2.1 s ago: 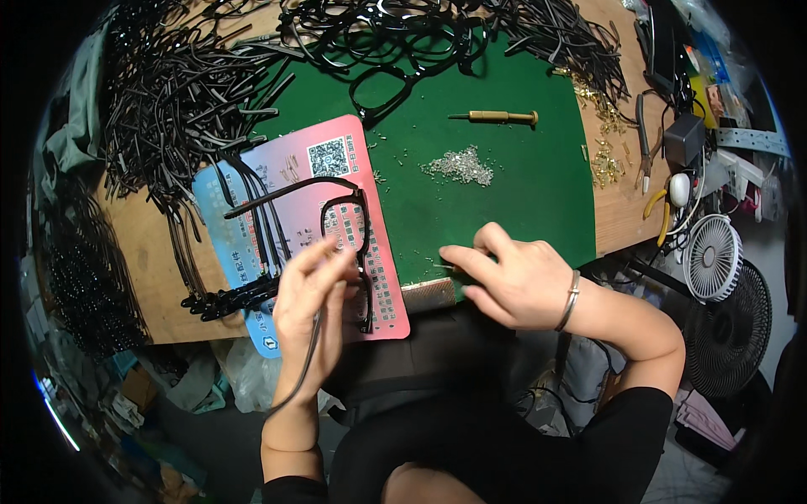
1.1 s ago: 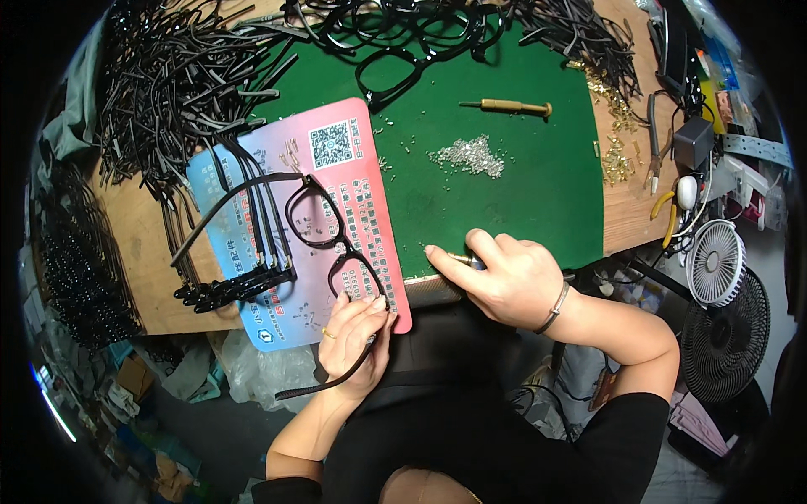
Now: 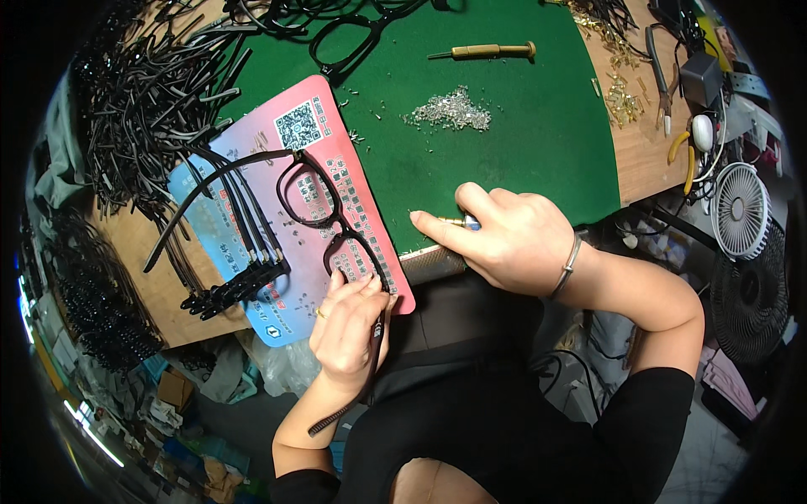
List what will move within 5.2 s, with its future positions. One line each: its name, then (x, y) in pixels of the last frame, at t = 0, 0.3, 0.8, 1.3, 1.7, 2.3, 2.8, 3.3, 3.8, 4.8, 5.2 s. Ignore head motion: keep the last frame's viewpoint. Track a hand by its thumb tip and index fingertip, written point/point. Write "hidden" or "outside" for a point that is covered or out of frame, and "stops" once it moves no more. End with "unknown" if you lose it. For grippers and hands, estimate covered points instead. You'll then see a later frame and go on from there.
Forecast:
black eyeglass frame with temple arms: (343, 227) (353, 222) (357, 221) (358, 218) (358, 212) (235, 419) (262, 222) (262, 270) stops
electric screwdriver with brass tip: (470, 223) (462, 261) (436, 275) (424, 272) (437, 267) (465, 218) (470, 212) (482, 213) (486, 209) (614, 102) (598, 79)
black temple arm: (361, 388) (352, 379) (364, 377) (360, 373) (347, 365) (210, 391) hidden hidden hidden hidden hidden
black temple arm: hidden hidden hidden hidden hidden hidden hidden hidden hidden (284, 86) (274, 270)
left hand: (385, 296)/(381, 295) (389, 295)/(378, 292) (380, 292)/(379, 294) (383, 293)/(379, 294) (385, 290)/(377, 295) (234, 449)/(218, 399) (292, 243)/(266, 230) (175, 149)/(170, 154) (153, 134)/(146, 129) (273, 196)/(263, 182) (304, 329)/(278, 289)
right hand: (464, 242)/(428, 219) (459, 282)/(410, 276) (438, 294)/(397, 288) (433, 285)/(390, 269) (437, 290)/(413, 265) (466, 234)/(449, 204) (467, 229)/(452, 201) (467, 224)/(454, 198) (470, 224)/(464, 198) (611, 99)/(618, 96) (598, 88)/(605, 81)

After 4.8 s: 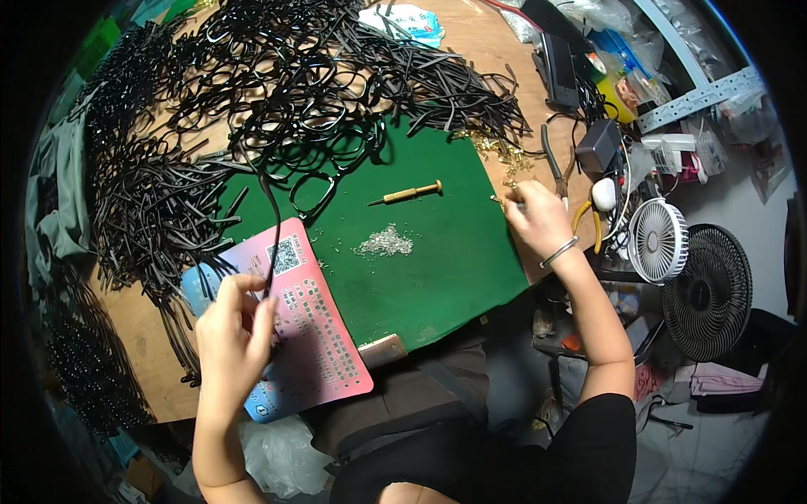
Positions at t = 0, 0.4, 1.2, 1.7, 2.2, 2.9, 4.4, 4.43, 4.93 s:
electric screwdriver with brass tip: (512, 204) (498, 188) (407, 327) (392, 314) (395, 289) (424, 285) (376, 340) (376, 340) (383, 338)
black temple arm: (276, 227) (274, 347) (374, 356) (369, 354) (350, 356) (350, 349) (344, 341) (344, 341) (351, 335)
left hand: (269, 301)/(263, 291) (294, 386)/(276, 359) (373, 363)/(380, 342) (369, 359)/(376, 341) (341, 348)/(341, 327) (341, 345)/(340, 323) (343, 336)/(338, 315) (343, 336)/(338, 315) (344, 329)/(341, 304)
right hand: (509, 203)/(515, 198) (499, 196)/(505, 188) (374, 335)/(374, 325) (359, 329)/(366, 327) (386, 322)/(373, 272) (418, 304)/(394, 276) (363, 338)/(353, 335) (362, 337)/(353, 334) (380, 350)/(370, 324)

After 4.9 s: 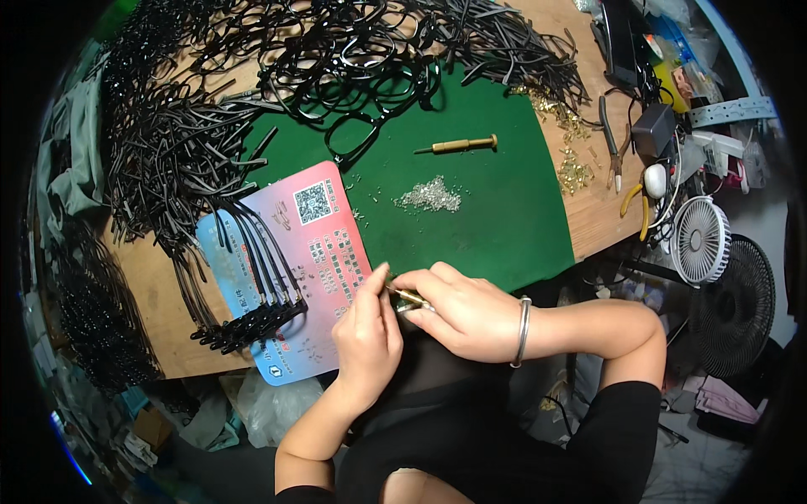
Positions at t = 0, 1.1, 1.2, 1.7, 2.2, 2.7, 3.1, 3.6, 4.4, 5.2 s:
electric screwdriver with brass tip: (420, 302) (468, 265) (466, 265) (530, 106) (488, 122) (489, 276) (464, 264) (451, 280) (472, 248) (419, 296)
black temple arm: (385, 296) hidden hidden (383, 254) (382, 294) (419, 335) (404, 338) (404, 333) (365, 307) (360, 311)
black temple arm: hidden hidden (445, 100) (388, 304) (389, 342) (415, 369) (410, 391) (428, 321) (378, 317) (376, 326)
bunch of black temple arms: hidden (473, 135) (467, 130) (456, 122) stops
left hand: (378, 288)/(378, 261) (435, 110)/(445, 104) (424, 106)/(440, 87) (395, 279)/(378, 243) (390, 307)/(391, 278) (431, 322)/(446, 298) (425, 316)/(446, 297) (425, 326)/(441, 310) (367, 306)/(372, 278) (368, 303)/(371, 282)
right hand: (416, 315)/(407, 285) (454, 273)/(450, 256) (452, 272)/(448, 255) (521, 110)/(524, 116) (486, 125)/(489, 121) (459, 291)/(450, 281) (426, 278)/(423, 270) (424, 285)/(423, 286) (460, 265)/(440, 237) (421, 309)/(401, 285)

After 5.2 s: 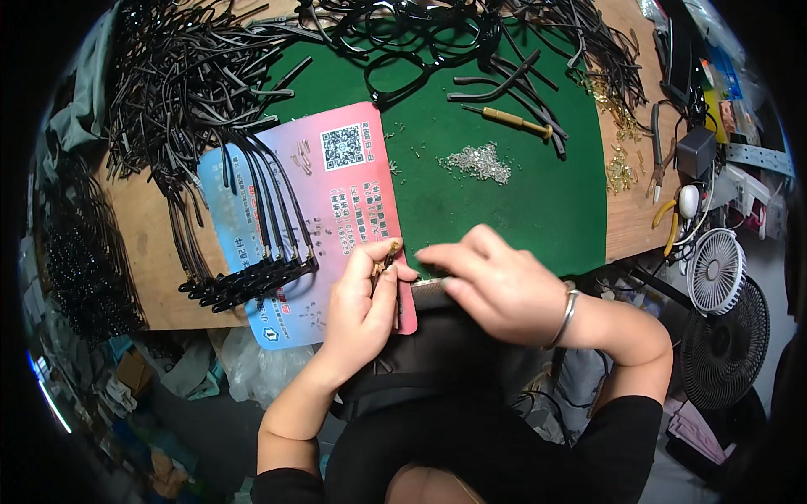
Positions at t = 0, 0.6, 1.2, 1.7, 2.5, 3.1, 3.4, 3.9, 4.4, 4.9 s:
electric screwdriver with brass tip: (451, 271) (437, 284) (422, 279) (457, 231) (511, 302) (458, 323) (409, 193) (465, 223) (466, 214) (440, 260)
black temple arm: (377, 277) (389, 273) (392, 271) (375, 246) (341, 236) (288, 261) (299, 266) (347, 318) (334, 321) (308, 269)
black temple arm: (393, 296) (409, 301) (404, 290) (379, 286) (361, 294) (349, 325) (366, 325) (383, 335) (371, 343) (353, 342)
black eyeglass frame front: (426, 67) (426, 67) (426, 67) (426, 67) (484, 243) (405, 322) (403, 322) (387, 325) (387, 327) (382, 329)
left hand: (388, 269)/(394, 246) (392, 272)/(392, 236) (391, 271)/(399, 236) (374, 259)/(396, 240) (359, 234)/(356, 236) (346, 252)/(349, 248) (362, 254)/(363, 247) (368, 270)/(370, 255) (364, 266)/(371, 255) (369, 259)/(372, 250)
right hand: (451, 286)/(432, 255) (422, 271)/(406, 264) (426, 291)/(417, 261) (449, 237)/(449, 220) (505, 303)/(504, 296) (451, 320)/(425, 309) (414, 207)/(404, 161) (463, 241)/(457, 206) (453, 228)/(431, 193) (429, 287)/(397, 261)

